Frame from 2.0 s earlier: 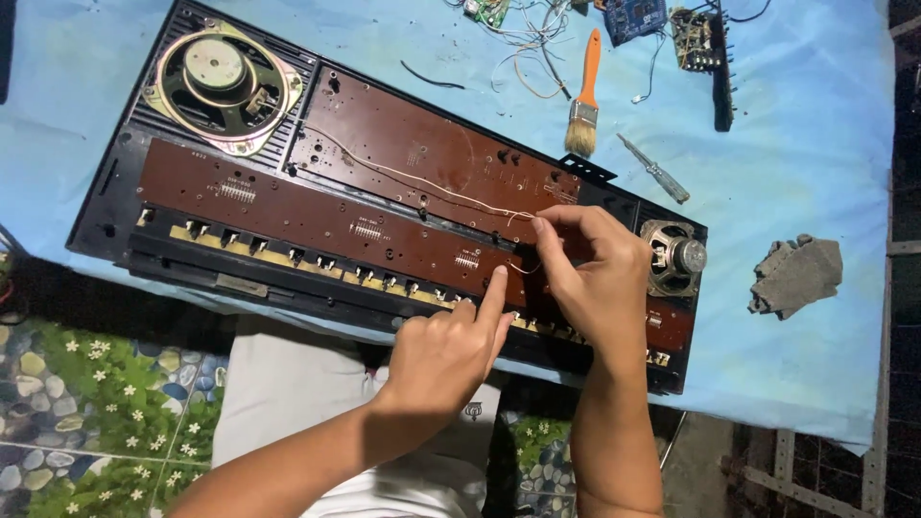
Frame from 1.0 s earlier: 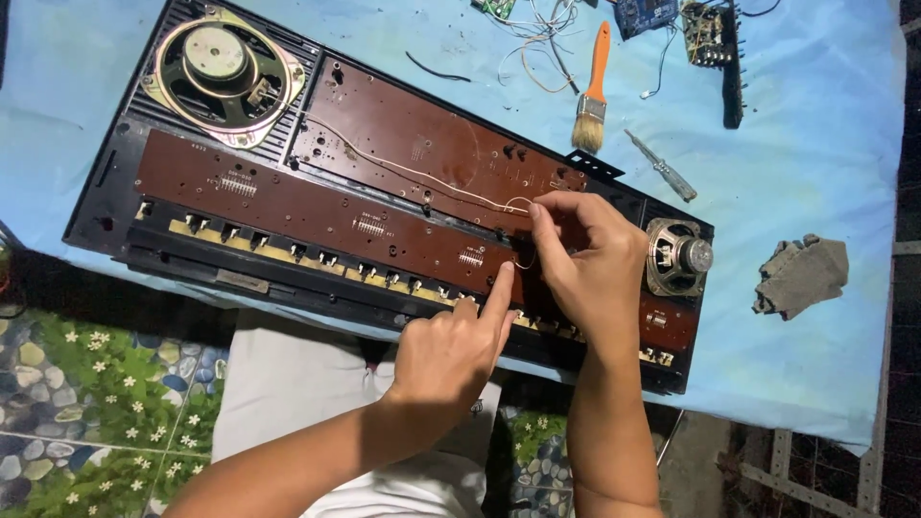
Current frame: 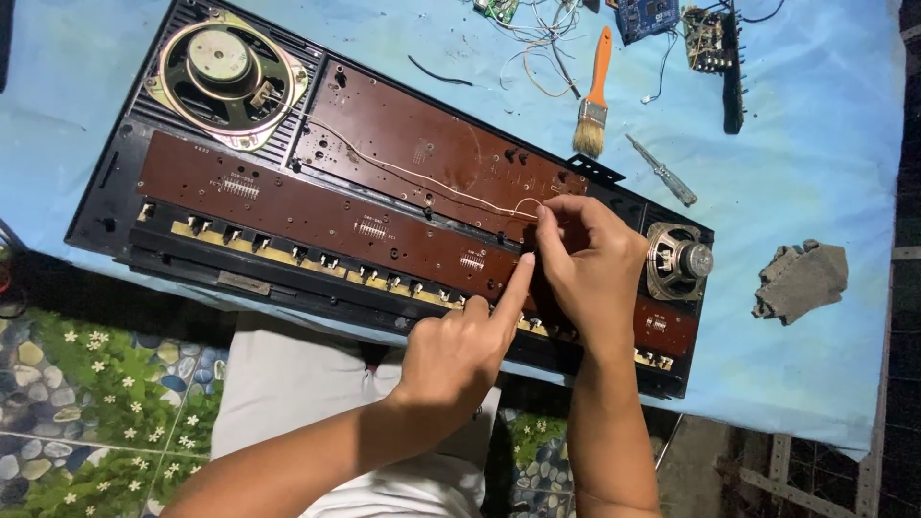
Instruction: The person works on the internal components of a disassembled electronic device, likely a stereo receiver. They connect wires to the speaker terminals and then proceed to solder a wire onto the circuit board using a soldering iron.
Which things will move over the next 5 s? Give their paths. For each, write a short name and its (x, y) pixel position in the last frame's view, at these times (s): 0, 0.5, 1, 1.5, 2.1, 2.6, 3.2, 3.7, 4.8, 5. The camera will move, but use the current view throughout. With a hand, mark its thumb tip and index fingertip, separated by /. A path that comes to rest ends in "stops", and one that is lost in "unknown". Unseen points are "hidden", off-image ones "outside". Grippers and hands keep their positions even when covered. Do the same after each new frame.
short thin white wire: (534, 203) (530, 206) (520, 213) (520, 215) (517, 214) (516, 216) (514, 216) stops
left hand: (494, 317)/(518, 250) (523, 327)/(518, 255) (505, 305)/(504, 258) (507, 304)/(506, 259) (512, 306)/(507, 264) (512, 306)/(509, 264) (506, 304)/(513, 261) (513, 298)/(513, 260) stops
right hand: (547, 214)/(548, 204) (539, 215)/(542, 208) (534, 220)/(534, 212) (531, 223)/(536, 214) (532, 221)/(531, 202) (530, 215)/(533, 208) (523, 220)/(526, 197) (524, 223)/(524, 211) (519, 229)/(517, 214) (519, 232)/(516, 217)

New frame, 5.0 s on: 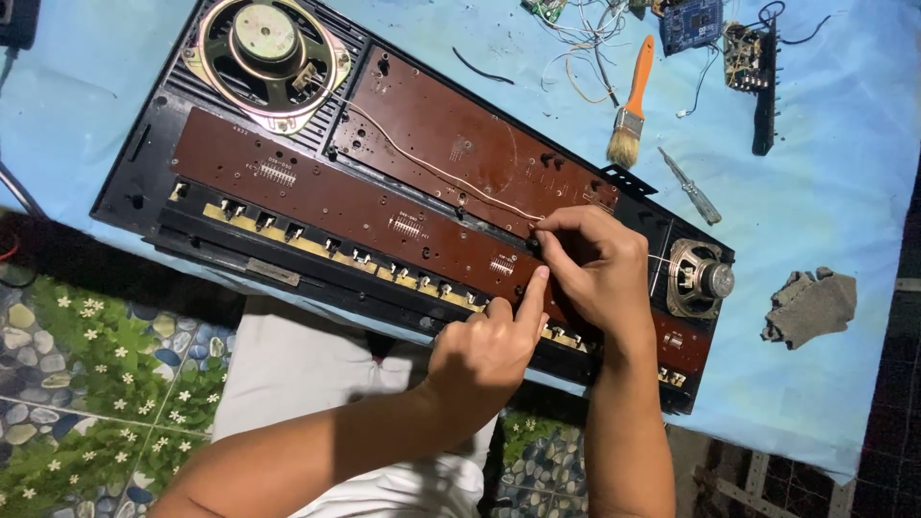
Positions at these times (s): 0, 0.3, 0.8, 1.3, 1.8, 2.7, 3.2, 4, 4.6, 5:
left hand: (531, 305)/(530, 266) (542, 309)/(530, 268) (532, 239)/(531, 217) (534, 238)/(539, 242) (488, 237)/(494, 223) (475, 262)/(475, 252) (476, 258)/(476, 251) stops

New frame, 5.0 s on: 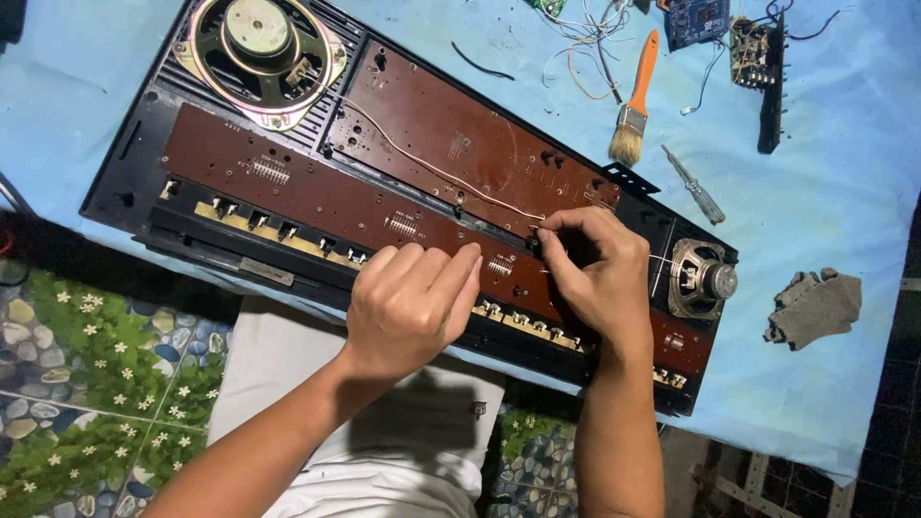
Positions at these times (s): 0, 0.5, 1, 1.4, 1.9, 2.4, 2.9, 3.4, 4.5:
short thin white wire: (538, 229) (539, 225) (547, 224) (541, 224) (540, 216) (549, 214) (553, 215) (553, 214) (557, 258)
left hand: (472, 256)/(473, 251) (491, 260)/(494, 250) (528, 215)/(528, 217) (522, 211)/(526, 218) (523, 227)/(524, 215) (526, 208)/(537, 201) (539, 217)/(540, 209) (532, 207)/(542, 198) (544, 271)/(540, 262)
right hand: (547, 231)/(545, 230) (546, 228)/(545, 227) (547, 227)/(544, 225) (546, 226)/(544, 224) (550, 220)/(548, 222) (556, 221)/(554, 218) (559, 220)/(557, 217) (562, 219)/(561, 215) (577, 212)/(580, 219)

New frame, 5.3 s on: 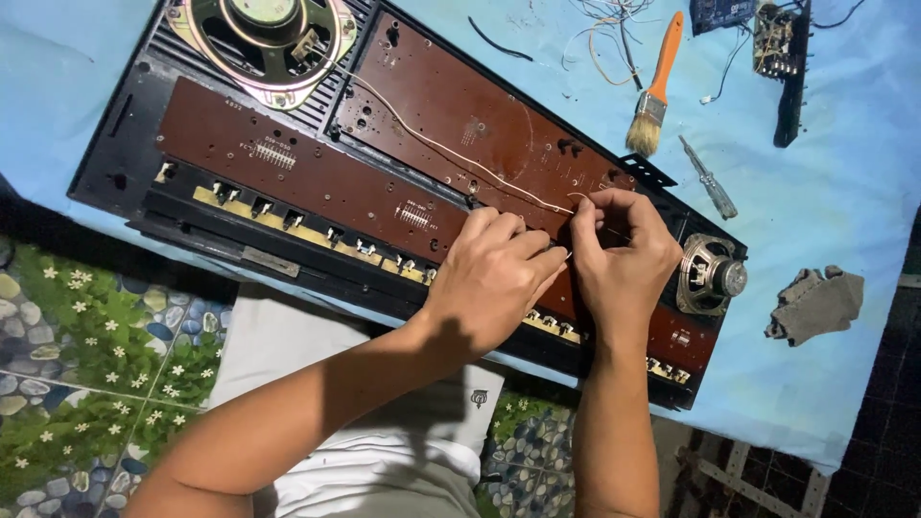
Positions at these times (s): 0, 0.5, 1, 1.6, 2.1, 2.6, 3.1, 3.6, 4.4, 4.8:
left hand: (557, 262)/(556, 264) (553, 260)/(553, 264) (554, 260)/(556, 260) (555, 260)/(553, 261) (555, 258)/(555, 259) (555, 258)/(553, 261) (558, 227)/(557, 195) (569, 178)/(561, 183) (580, 188)/(590, 178) (581, 185)/(594, 175)
right hand: (588, 203)/(592, 203) (583, 199)/(586, 199) (582, 196)/(585, 196) (579, 200)/(581, 201) (580, 210)/(581, 208) (580, 207)/(581, 207) (582, 206)/(583, 205) (596, 192)/(595, 197) (604, 189)/(602, 193) (610, 188)/(606, 192)

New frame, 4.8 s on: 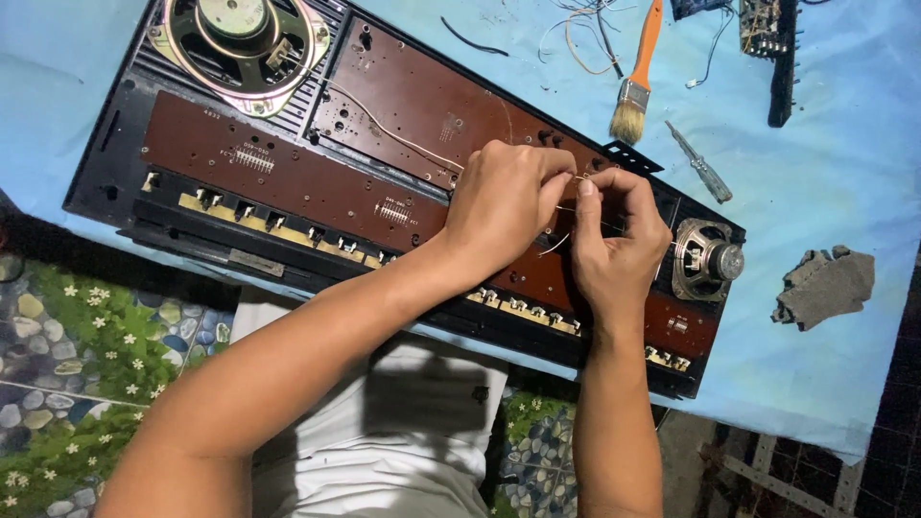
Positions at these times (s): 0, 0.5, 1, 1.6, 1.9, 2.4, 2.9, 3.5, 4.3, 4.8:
short thin white wire: (564, 239) (561, 242) (572, 242) (562, 255) (563, 258) (563, 262) (562, 266) stops
left hand: (562, 178)/(575, 168) (555, 176)/(572, 165) (506, 110)/(519, 110) (557, 182)/(573, 168) (556, 181)/(577, 171) (534, 155)/(551, 143) (530, 293)/(536, 248) (517, 298)/(531, 259) (508, 297)/(529, 257) (508, 295)/(528, 259)
right hand: (589, 179)/(586, 183) (583, 183)/(581, 185) (600, 186)/(603, 182) (582, 183)/(584, 187) (582, 185)/(583, 189) (582, 189)/(583, 194) (574, 205)/(578, 200) stops

